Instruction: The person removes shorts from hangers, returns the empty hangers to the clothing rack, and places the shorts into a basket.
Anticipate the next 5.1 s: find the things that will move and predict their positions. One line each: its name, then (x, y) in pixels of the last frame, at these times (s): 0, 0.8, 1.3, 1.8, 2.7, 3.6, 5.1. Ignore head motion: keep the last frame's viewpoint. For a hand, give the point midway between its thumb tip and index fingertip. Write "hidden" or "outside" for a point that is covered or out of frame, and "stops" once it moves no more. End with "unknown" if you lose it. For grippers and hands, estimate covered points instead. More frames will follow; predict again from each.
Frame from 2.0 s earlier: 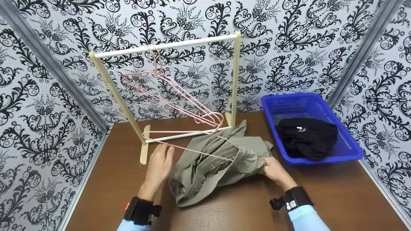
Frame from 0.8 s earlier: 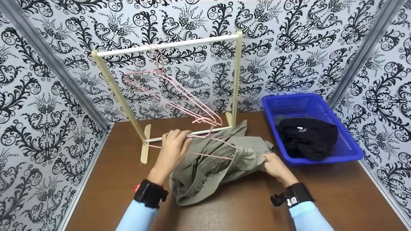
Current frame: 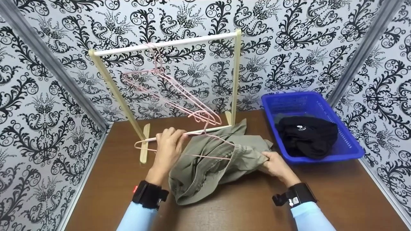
pink clothes hanger: (198, 146) (192, 144) (190, 143) (188, 143) (186, 141) (193, 140) (209, 134)
left hand: (188, 137) (179, 135) (177, 134) (175, 135) (171, 132) (177, 131) (183, 130)
right hand: (261, 165) (265, 167) (267, 168) (269, 169) (270, 169) (258, 150) (262, 150)

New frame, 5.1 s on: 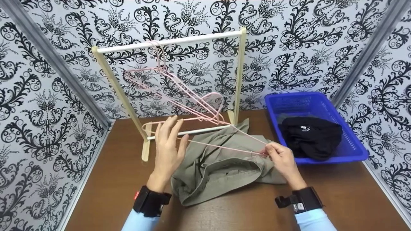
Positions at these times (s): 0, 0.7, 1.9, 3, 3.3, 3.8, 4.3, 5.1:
pink clothes hanger: (211, 133) (226, 121) (249, 101) (238, 92) (235, 91) (232, 87) (227, 82) (224, 80)
right hand: (265, 150) (276, 148) (288, 144) (284, 128) (283, 123) (281, 117) (279, 110) (274, 106)

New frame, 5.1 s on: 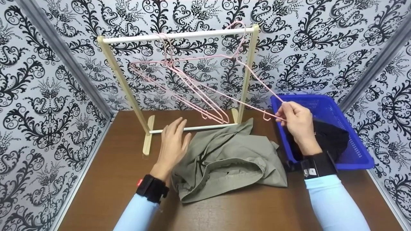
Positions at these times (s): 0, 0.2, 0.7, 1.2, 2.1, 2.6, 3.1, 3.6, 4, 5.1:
left hand: (189, 128) (189, 129) (188, 131) (190, 133) (191, 135) (193, 137) (196, 139) (195, 140) stops
right hand: (282, 109) (281, 109) (280, 111) (281, 119) (253, 140) (235, 151) (225, 158) stops

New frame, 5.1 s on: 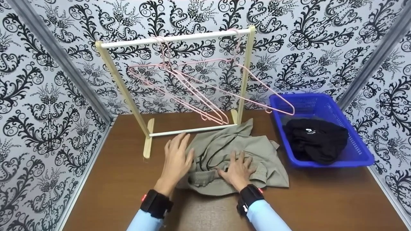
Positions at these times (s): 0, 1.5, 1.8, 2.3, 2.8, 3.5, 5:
olive green shorts: (230, 158) (248, 155) (247, 152) (244, 156) (245, 156) (246, 157) (251, 156)
left hand: (193, 143) (191, 143) (191, 143) (190, 144) (191, 144) (197, 148) (205, 149)
right hand: (227, 161) (261, 141) (259, 142) (246, 154) (238, 165) (241, 165) (257, 160)

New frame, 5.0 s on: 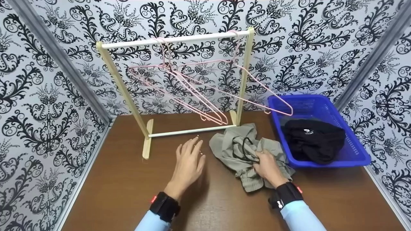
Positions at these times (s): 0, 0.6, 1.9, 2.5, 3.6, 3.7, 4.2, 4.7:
olive green shorts: (250, 156) (253, 148) (290, 135) (313, 129) (312, 127) (311, 126) (308, 128) (306, 129)
left hand: (204, 149) (208, 149) (213, 147) (214, 145) (224, 144) stops
right hand: (256, 161) (268, 155) (311, 142) (336, 132) (329, 125) (326, 127) (320, 131) (311, 135)

